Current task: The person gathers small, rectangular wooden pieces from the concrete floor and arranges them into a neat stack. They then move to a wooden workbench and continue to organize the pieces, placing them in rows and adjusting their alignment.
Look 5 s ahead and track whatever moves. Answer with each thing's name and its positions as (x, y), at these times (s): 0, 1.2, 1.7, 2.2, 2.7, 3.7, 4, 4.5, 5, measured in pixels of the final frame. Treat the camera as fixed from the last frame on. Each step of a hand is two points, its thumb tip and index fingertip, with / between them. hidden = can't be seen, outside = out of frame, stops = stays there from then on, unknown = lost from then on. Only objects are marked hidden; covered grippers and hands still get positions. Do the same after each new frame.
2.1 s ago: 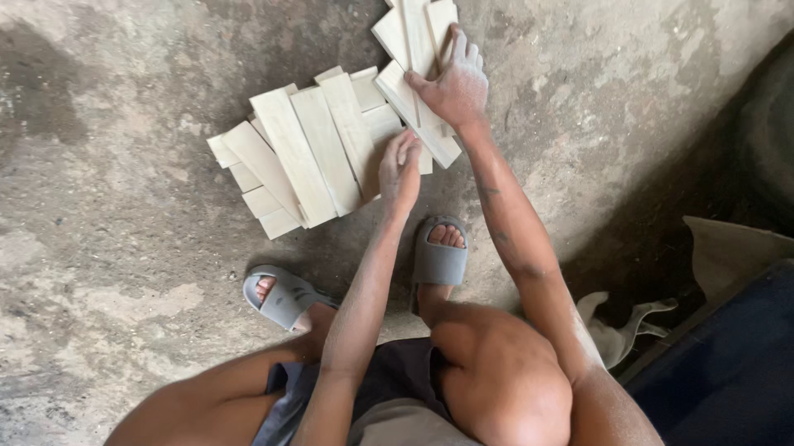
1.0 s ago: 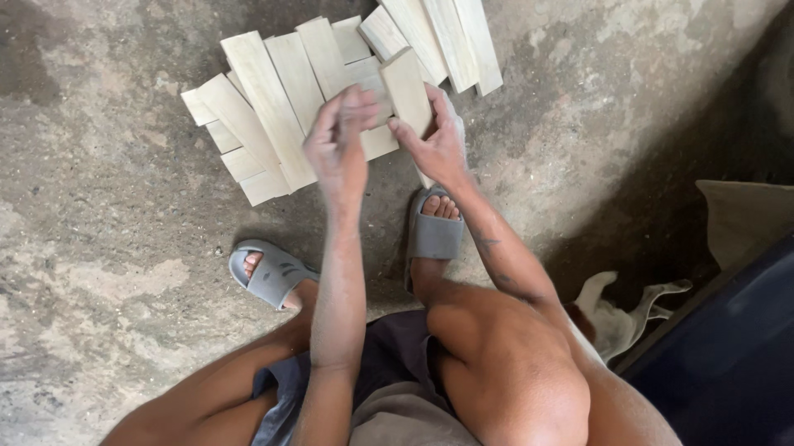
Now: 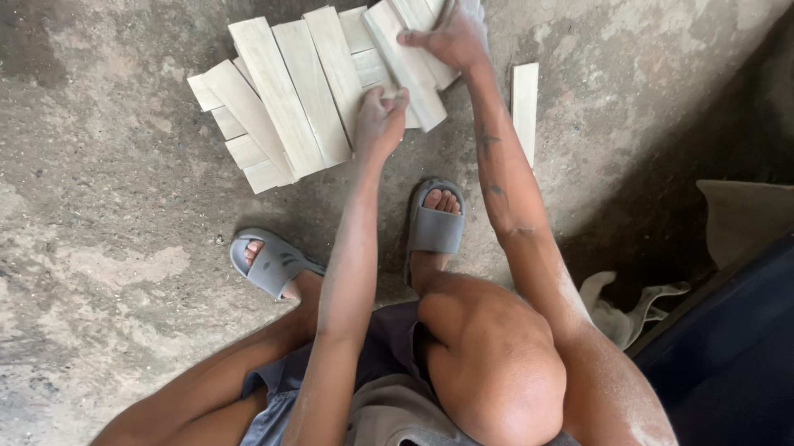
large bundle of pale wooden slats: (407, 59) (390, 138) (262, 166) (256, 132) (288, 149) (326, 173) (360, 166) (362, 164) (357, 116)
small bundle of pale wooden slats: (323, 84) (323, 84) (323, 84) (315, 79) (305, 86) (325, 48) (351, 67) (351, 95) outside
left hand: (405, 91)/(382, 92) (386, 142)/(382, 111) (284, 184)/(290, 139) (261, 127)/(261, 112) (302, 160)/(283, 127) (332, 165)/(325, 157) (359, 159)/(354, 150) (374, 158)/(368, 145) (350, 112)/(345, 89)
right hand: (402, 44)/(441, 7) (383, 148)/(385, 119) (419, 82)/(460, 38) (305, 118)/(353, 54) (317, 131)/(320, 81) (333, 66)/(333, 30) (352, 101)/(358, 58) (366, 132)/(353, 90) (326, 84)/(306, 34)

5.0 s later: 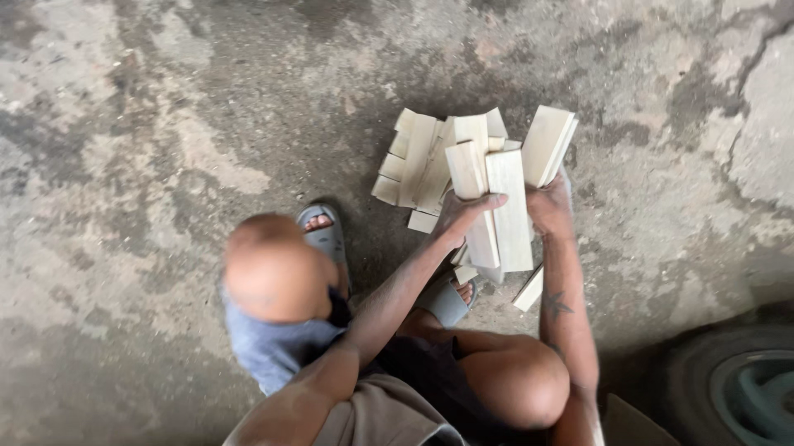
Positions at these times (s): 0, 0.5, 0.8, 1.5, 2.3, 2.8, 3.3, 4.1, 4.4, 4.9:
large bundle of pale wooden slats: (489, 206) (362, 266) hidden hidden hidden hidden hidden hidden hidden hidden
left hand: (502, 204)/(494, 188) (359, 262)/(422, 245) unknown
right hand: (509, 184)/(520, 157) (212, 254)/(198, 37) unknown

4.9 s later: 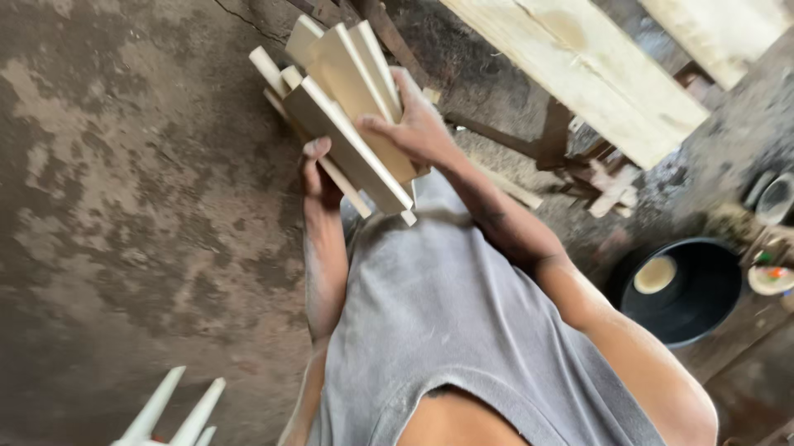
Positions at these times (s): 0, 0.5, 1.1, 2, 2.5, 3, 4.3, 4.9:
large bundle of pale wooden slats: (337, 139) outside outside outside outside outside outside outside
small bundle of pale wooden slats: (362, 97) outside outside outside outside outside hidden hidden
left hand: (318, 139)/(336, 112) outside outside outside outside outside outside outside
right hand: (360, 123)/(380, 76) outside outside outside outside outside (599, 127)/(621, 135) (604, 107)/(615, 125)

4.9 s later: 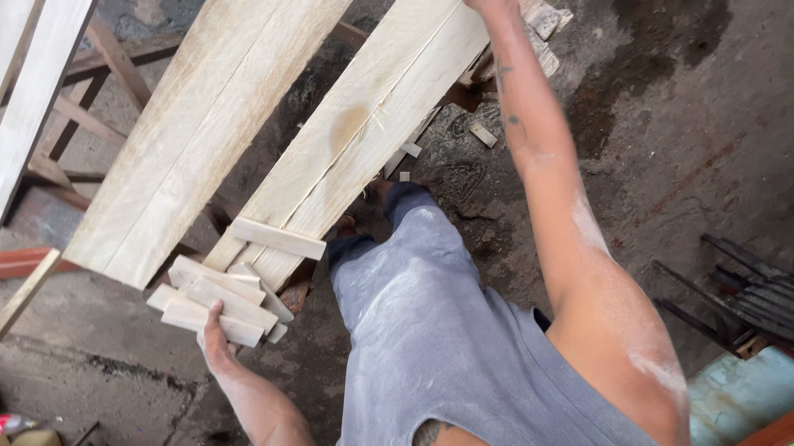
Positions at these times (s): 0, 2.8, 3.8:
pinkish pale wooden slat: (278, 239) (473, 41) (428, 79)
left hand: (220, 298)/(213, 302) (217, 295)/(194, 309) (183, 315)/(197, 304)
right hand: (416, 17)/outside (461, 40)/(468, 27) (435, 76)/(428, 60)

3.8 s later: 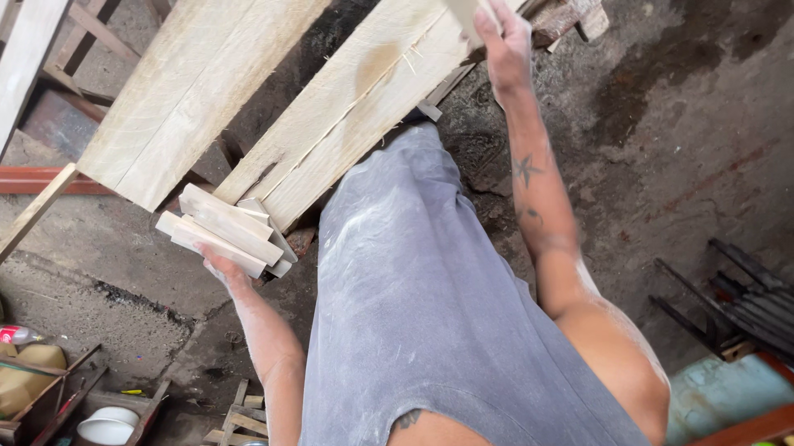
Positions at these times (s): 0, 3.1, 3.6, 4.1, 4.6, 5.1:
whitish wooden slat: hidden (235, 230) (235, 230) (232, 234) (192, 240) (285, 146)
left hand: (191, 245)/(205, 239) (216, 254)/(223, 260) (216, 251)/(223, 258) (241, 245)/(217, 259) (239, 225)/(214, 244) (193, 245)/(177, 263)
right hand: (479, 15)/outside outside unknown

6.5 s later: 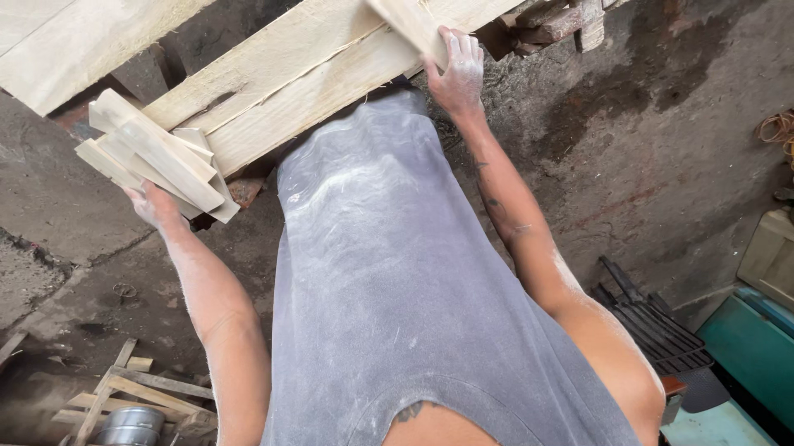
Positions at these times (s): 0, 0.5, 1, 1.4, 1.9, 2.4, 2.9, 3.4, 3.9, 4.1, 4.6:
whitish wooden slat: (412, 25) outside outside outside stops
cream wooden slat: hidden hidden (139, 184) (137, 201) (253, 24) outside (476, 7) (474, 13) outside outside outside
left hand: (142, 175)/(120, 179) (146, 179)/(127, 174) (156, 193)/(151, 197) (137, 205)/(132, 210) (271, 60)/(256, 64) (379, 44)/(372, 46) (279, 135)/(279, 139) (284, 148)/(284, 154) (257, 164)/(263, 169) (208, 174)/(191, 181) (187, 175)/(172, 181)
right hand: (427, 53)/(445, 30) (486, 1)/outside outside (483, 64)/(498, 59) (330, 81)/(342, 35) (418, 44)/(445, 8) (474, 44)/(498, 22) (452, 28)/(486, 8) (470, 1)/outside (464, 3)/outside (259, 106)/(261, 93)

